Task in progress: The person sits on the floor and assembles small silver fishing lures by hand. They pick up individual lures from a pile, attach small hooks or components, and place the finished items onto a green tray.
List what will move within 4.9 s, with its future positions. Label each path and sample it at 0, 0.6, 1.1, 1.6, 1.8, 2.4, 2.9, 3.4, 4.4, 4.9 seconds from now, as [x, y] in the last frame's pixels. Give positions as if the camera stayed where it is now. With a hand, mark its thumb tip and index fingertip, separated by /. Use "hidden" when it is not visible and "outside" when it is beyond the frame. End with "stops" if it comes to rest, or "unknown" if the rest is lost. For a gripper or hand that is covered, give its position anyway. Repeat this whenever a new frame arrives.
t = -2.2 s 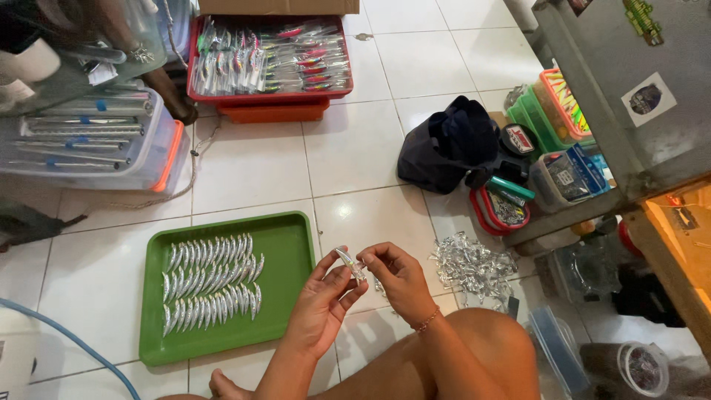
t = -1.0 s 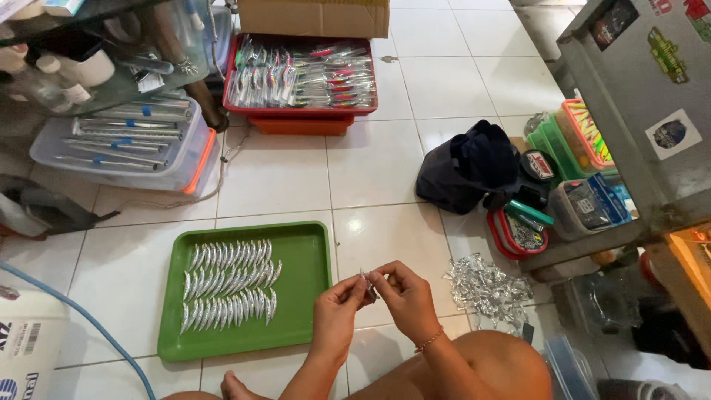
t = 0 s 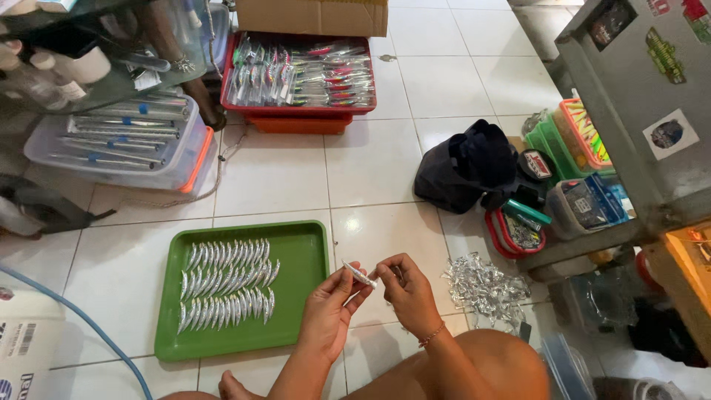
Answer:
silver fishing lure: [359, 274] [355, 270] [349, 277] [368, 280] [366, 284] [276, 269] [277, 255] [274, 250] stops
silver fishing lure: hidden hidden hidden hidden hidden hidden hidden [387, 286] [337, 310] [370, 295]
left hand: [348, 274]/[358, 268] [344, 272]/[352, 264] [352, 273]/[349, 264] [339, 278]/[339, 258] [360, 292]/[363, 282] [283, 277]/[278, 282] [281, 260]/[270, 265] [394, 288]/[381, 286] [330, 298]/[332, 292] [373, 302]/[373, 289]
right hand: [381, 266]/[381, 274] [380, 271]/[369, 276] [366, 286]/[368, 285] [385, 282]/[388, 287] [378, 279]/[374, 280] [491, 237]/[480, 236] [496, 267]/[498, 268] [493, 272]/[491, 269] [491, 274]/[501, 274] [381, 281]/[377, 267]

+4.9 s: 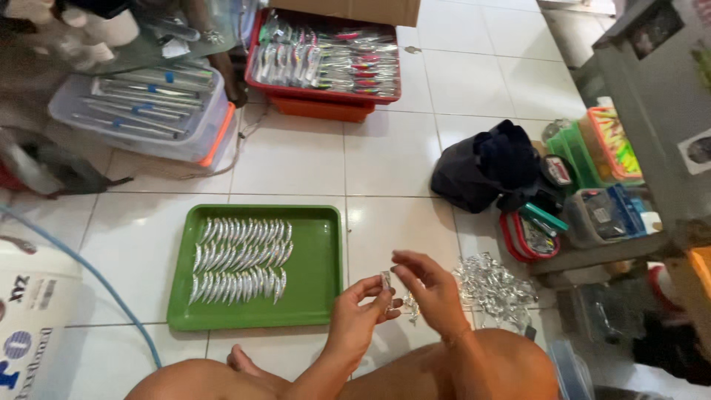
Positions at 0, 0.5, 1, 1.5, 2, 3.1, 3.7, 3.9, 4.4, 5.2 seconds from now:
silver fishing lure: [387, 283] [376, 279] [384, 277] [384, 272] [379, 274] [371, 267] [369, 268] [368, 268] [368, 271] [377, 277]
left hand: [389, 290]/[389, 278] [380, 283]/[382, 272] [385, 284]/[388, 276] [387, 281]/[389, 273] [383, 284]/[377, 256] [365, 268]/[366, 251] [364, 266]/[363, 253] [362, 265]/[360, 252] [373, 272]/[371, 265] [364, 270]/[370, 264]
right hand: [398, 270]/[395, 256] [378, 269]/[377, 270] [389, 262]/[387, 275] [387, 270]/[386, 268] [385, 269]/[383, 268] [390, 267]/[384, 266] [389, 266]/[382, 268] [394, 262]/[386, 265] [380, 266]/[379, 279] [385, 264]/[385, 274]

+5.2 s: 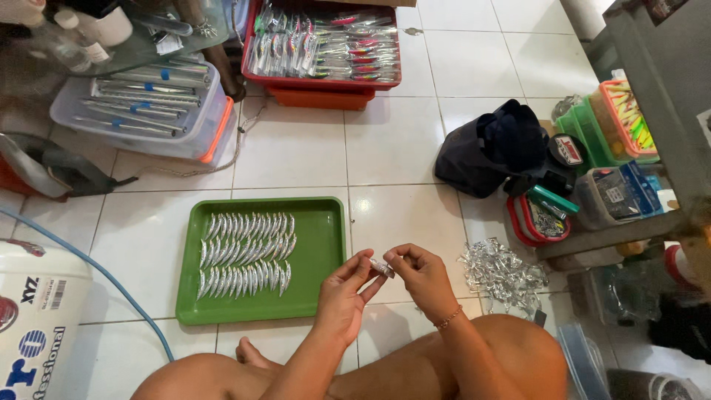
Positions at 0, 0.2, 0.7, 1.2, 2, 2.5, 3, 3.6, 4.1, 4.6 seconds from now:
silver fishing lure: [379, 267] [379, 266] [384, 269] [384, 268] [361, 271] [303, 257] [296, 242] [302, 244] stops
left hand: [366, 260]/[373, 254] [365, 261]/[371, 254] [366, 264]/[371, 258] [366, 264]/[373, 259] [361, 271]/[357, 289] [303, 261]/[312, 264] [298, 245]/[304, 256] [337, 237]/[340, 255] [375, 253]/[370, 278] [397, 283]/[397, 278]
right hand: [388, 253]/[388, 263] [391, 253]/[391, 262] [400, 251]/[401, 262] [413, 252]/[418, 261] [369, 270]/[370, 276] [542, 238]/[537, 222] [542, 269]/[540, 259] [511, 271]/[520, 267] [463, 250]/[468, 253] [420, 257]/[429, 252]

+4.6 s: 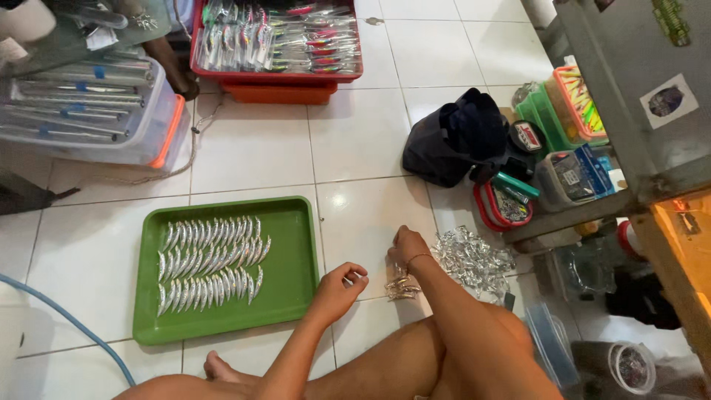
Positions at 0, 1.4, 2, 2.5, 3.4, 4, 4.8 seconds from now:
silver fishing lure: hidden [374, 261] [381, 262] [383, 257] [372, 248] stops
left hand: [365, 282]/[365, 276] [375, 267]/[372, 256] [384, 267]/[384, 251] [379, 262]/[378, 242] [370, 255]/[363, 233] [367, 252]/[359, 232] [375, 252]/[367, 238]
right hand: [388, 253]/[397, 247] [437, 217]/[437, 211] [380, 251]/[378, 245] [385, 243]/[379, 243] [390, 238]/[382, 240] [391, 236]/[383, 238] [395, 231]/[395, 228]

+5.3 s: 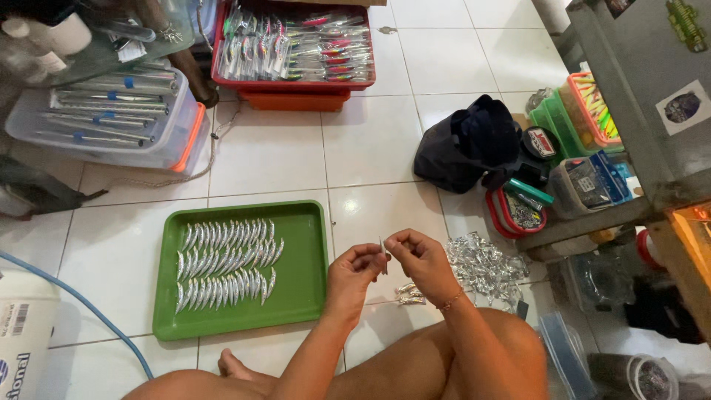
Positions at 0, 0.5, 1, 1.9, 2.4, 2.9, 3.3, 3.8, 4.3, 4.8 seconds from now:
silver fishing lure: [383, 249] [379, 247] [381, 248] [378, 246] [364, 240] [364, 244] [368, 264] [368, 268] [399, 256] [399, 259]
left hand: [385, 255]/[380, 247] [376, 247]/[378, 239] [373, 244]/[378, 239] [369, 243]/[374, 237] [354, 238]/[357, 230] [364, 243]/[368, 243] [328, 236]/[340, 233] [330, 229]/[345, 237] [385, 256]/[381, 250] [405, 268]/[401, 257]
right hand: [388, 243]/[387, 245] [386, 249]/[386, 247] [395, 245]/[396, 245] [403, 240]/[405, 238] [378, 255]/[378, 248] [379, 265]/[381, 261] [386, 289]/[389, 282] [391, 285]/[389, 281] [409, 261]/[405, 251] [413, 250]/[396, 254]

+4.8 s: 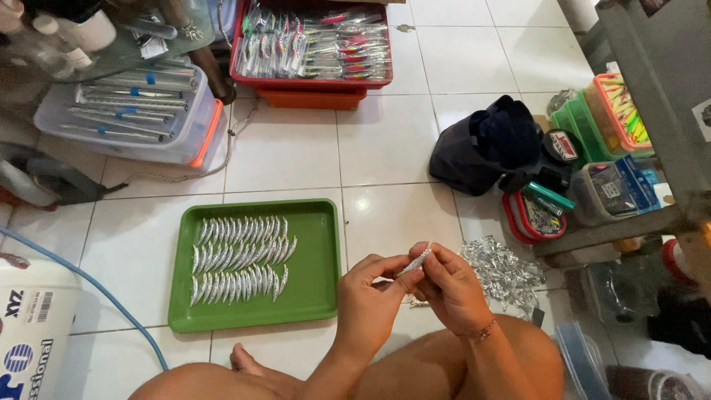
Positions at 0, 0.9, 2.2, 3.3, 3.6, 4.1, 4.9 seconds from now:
silver fishing lure: [414, 263] [340, 236] [267, 279] [290, 277] stops
silver fishing lure: hidden hidden hidden [390, 256] [408, 262] [410, 268] [399, 255]
left hand: [420, 272]/[416, 261] [341, 248]/[335, 243] [301, 259]/[298, 256] [385, 261]/[388, 256] [409, 271]/[412, 258] [410, 271]/[412, 256] [399, 261]/[394, 243]
right hand: [428, 253]/[410, 257] [493, 217]/[492, 233] [421, 305]/[421, 284] [396, 259]/[391, 243] [409, 255]/[401, 245] [408, 253]/[408, 255] [408, 246]/[406, 251]

